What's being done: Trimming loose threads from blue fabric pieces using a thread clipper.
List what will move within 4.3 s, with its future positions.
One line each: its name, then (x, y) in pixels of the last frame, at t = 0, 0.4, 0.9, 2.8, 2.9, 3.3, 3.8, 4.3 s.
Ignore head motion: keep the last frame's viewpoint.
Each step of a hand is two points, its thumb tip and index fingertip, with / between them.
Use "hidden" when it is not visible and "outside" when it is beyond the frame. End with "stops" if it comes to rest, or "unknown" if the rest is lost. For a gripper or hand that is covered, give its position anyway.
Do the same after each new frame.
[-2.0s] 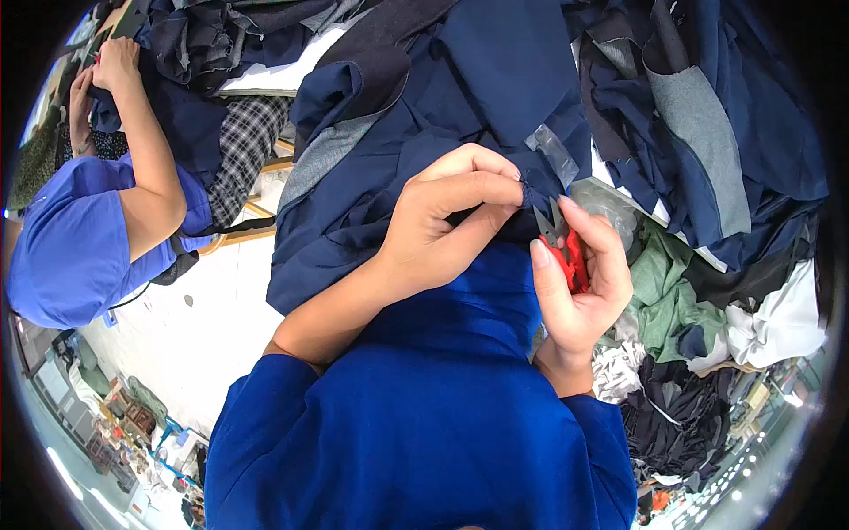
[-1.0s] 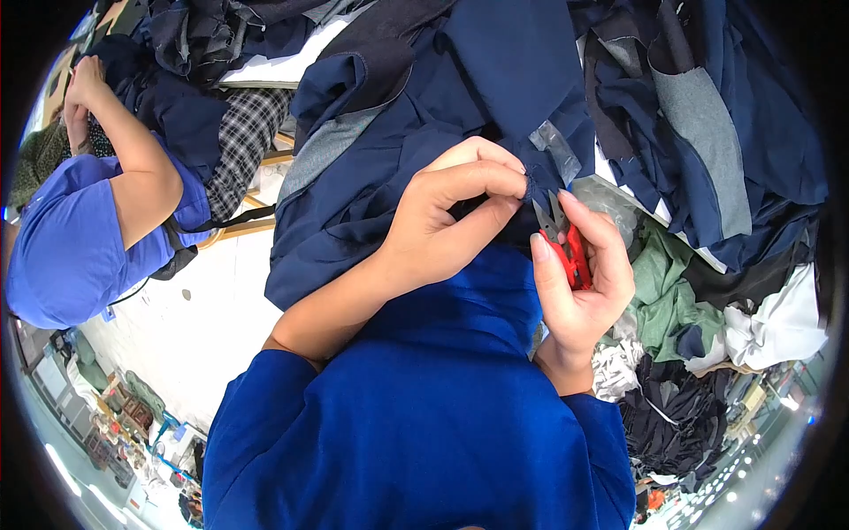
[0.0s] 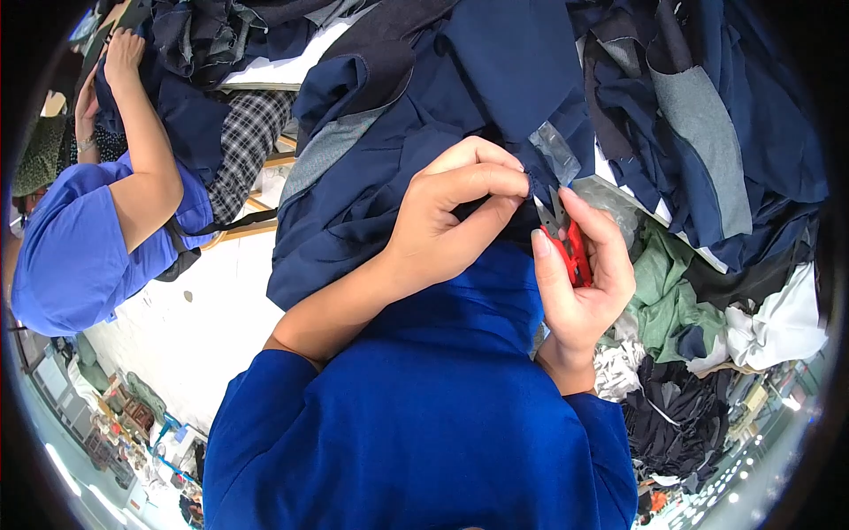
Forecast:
red thread clipper: (561, 243) (562, 242) (561, 241) hidden (563, 239) (565, 235) (558, 210) (575, 222)
left hand: (511, 196)/(528, 193) (506, 197)/(525, 193) (504, 201)/(517, 194) (500, 201)/(517, 197) (500, 203)/(518, 196) (503, 208)/(520, 198) (502, 193)/(519, 191) (499, 209)/(513, 211)

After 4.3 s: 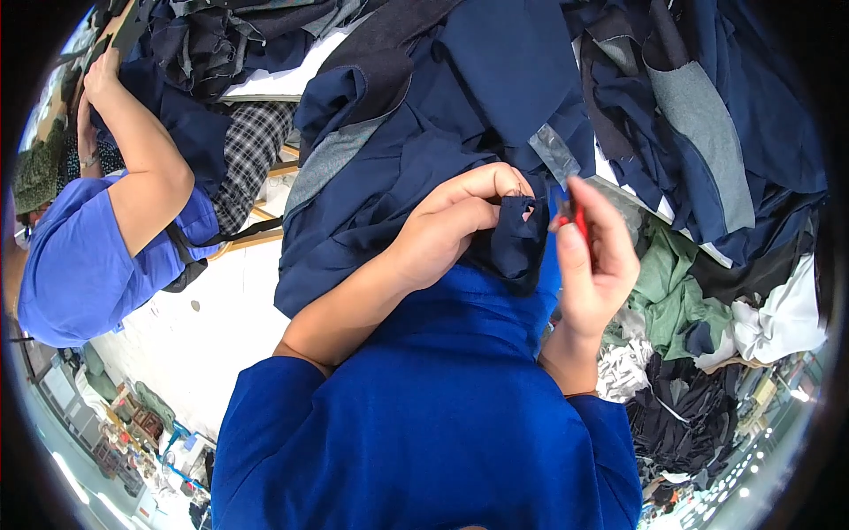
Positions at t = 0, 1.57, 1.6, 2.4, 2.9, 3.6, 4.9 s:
red thread clipper: (576, 224) (565, 242) (565, 242) (588, 227) (564, 238) (564, 239) (570, 257)
left hand: (500, 213)/(514, 215) (503, 210)/(517, 202) (503, 210)/(517, 200) (502, 208)/(507, 206) (503, 209)/(518, 200) (506, 206)/(511, 202) (511, 254)/(512, 232)
right hand: (558, 227)/(572, 185) (542, 236)/(559, 198) (542, 236)/(558, 198) (567, 227)/(587, 189) (537, 232)/(556, 194) (541, 232)/(555, 196) (535, 235)/(541, 218)

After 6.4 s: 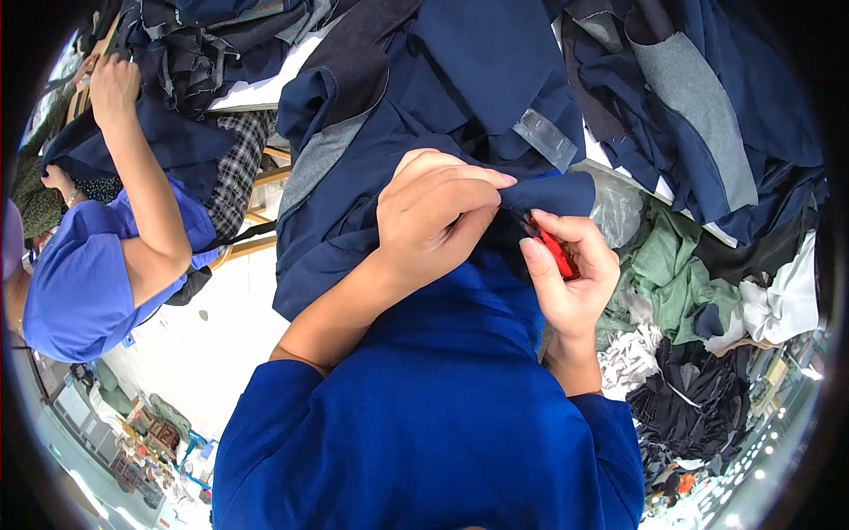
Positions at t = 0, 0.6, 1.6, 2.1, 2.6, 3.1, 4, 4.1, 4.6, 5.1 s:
red thread clipper: (552, 248) (553, 237) (589, 219) (604, 212) (476, 165) (487, 156) (517, 245) (423, 304) (544, 161) (517, 242)
navy garment with grey lining: (428, 139) (430, 133) (476, 202) (443, 159) (311, 146) (285, 179) (462, 178) (456, 198) (445, 201) (443, 204)
left hand: (488, 199)/(490, 201) (495, 197)/(498, 199) (379, 138)/(389, 129) (438, 258)/(458, 224) (182, 193)/(215, 179) (191, 301)/(238, 276) (394, 94)/(436, 83) (445, 175)/(459, 113) (413, 176)/(421, 166) (455, 136)/(447, 127)
right hand: (520, 244)/(539, 219) (522, 228)/(543, 206) (730, 270)/(711, 247) (617, 175)/(586, 193) (460, 185)/(483, 154) (486, 157)/(498, 150) (494, 290)/(502, 280) (420, 331)/(424, 318) (517, 148)/(533, 147) (479, 236)/(503, 236)

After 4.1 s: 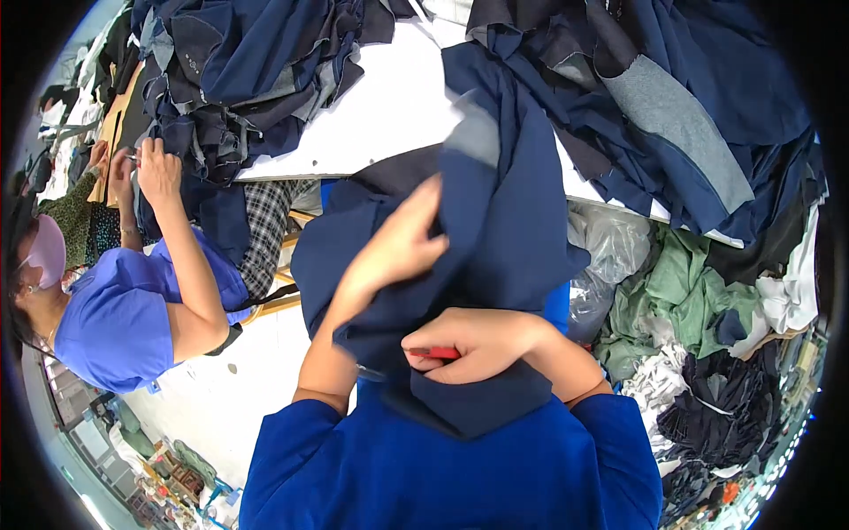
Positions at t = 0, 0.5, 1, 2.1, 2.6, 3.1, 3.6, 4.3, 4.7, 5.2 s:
red thread clipper: (435, 352) (538, 210) (517, 290) (552, 241) (565, 249) (540, 258) (546, 261) (569, 260) stops
navy garment with grey lining: (458, 258) (452, 259) (450, 263) (435, 273) (446, 279) (440, 277) stops
left hand: (449, 236)/(455, 179) (422, 239)/(429, 229) (454, 200)/(447, 192) (496, 252)/(487, 231) (468, 223)/(472, 208) (484, 240)/(498, 229) (483, 246)/(497, 236) (497, 257)/(487, 188) stops
right hand: (434, 375)/(437, 364) (512, 202)/(527, 200) (482, 289)/(504, 287) (523, 224)/(541, 235) (576, 246)/(561, 209) (519, 262)/(530, 235) (523, 265)/(532, 236) (536, 279)/(534, 254) (534, 273)/(536, 254) (533, 270)/(538, 249)

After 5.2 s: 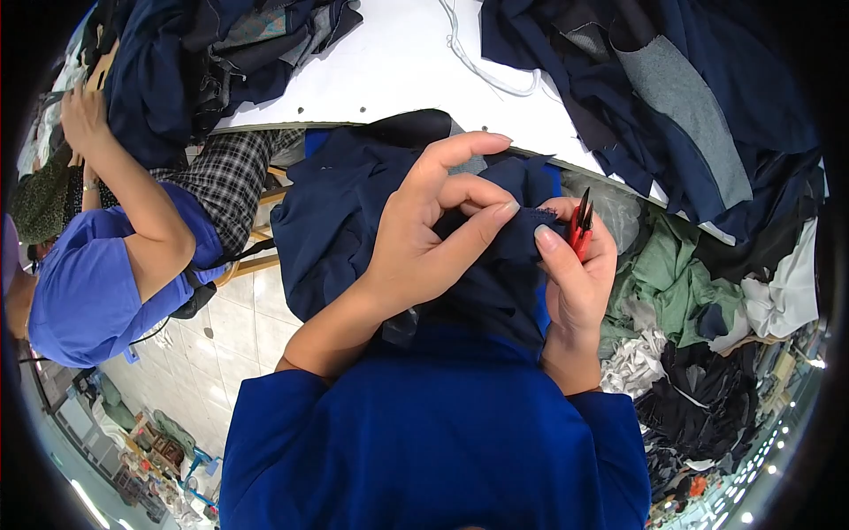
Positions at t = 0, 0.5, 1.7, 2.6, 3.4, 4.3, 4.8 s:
red thread clipper: (580, 228) (580, 225) hidden (554, 247) (596, 215) (583, 232) (566, 235)
left hand: (500, 216)/(495, 139) (498, 212)/(493, 138) (487, 187)/(461, 107) (495, 211)/(443, 92) (522, 253)/(527, 232) (522, 209)/(527, 195) (514, 195)/(524, 190)

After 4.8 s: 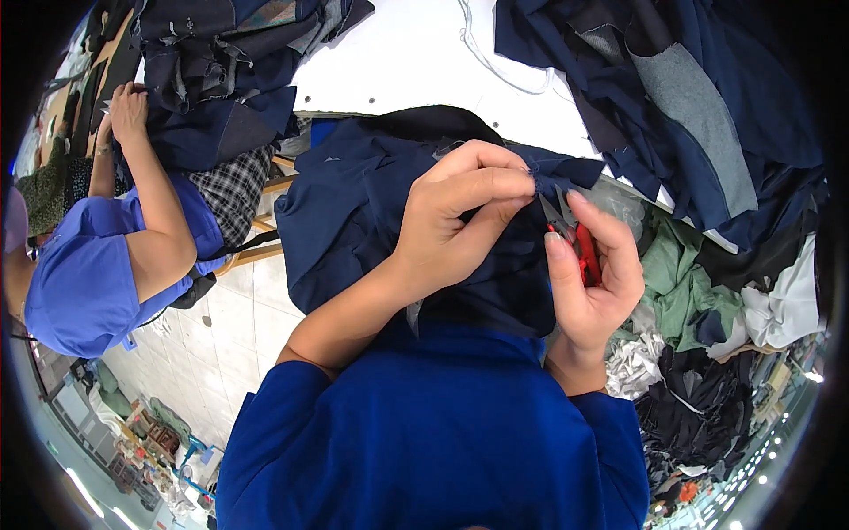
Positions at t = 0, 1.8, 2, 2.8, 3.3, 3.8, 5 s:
red thread clipper: (574, 240) (577, 238) (578, 238) (575, 241) (574, 238) (568, 219) (565, 237)
left hand: (523, 196)/(533, 192) (523, 193)/(530, 188) (522, 193)/(529, 188) (524, 196)/(532, 188) (522, 196)/(532, 188) (521, 208)/(535, 201) (496, 206)/(523, 203)
right hand: (550, 235)/(573, 197) (554, 230)/(577, 192) (555, 231)/(577, 193) (556, 234)/(576, 199) (553, 229)/(572, 195) (562, 218)/(574, 184) (542, 234)/(561, 192)

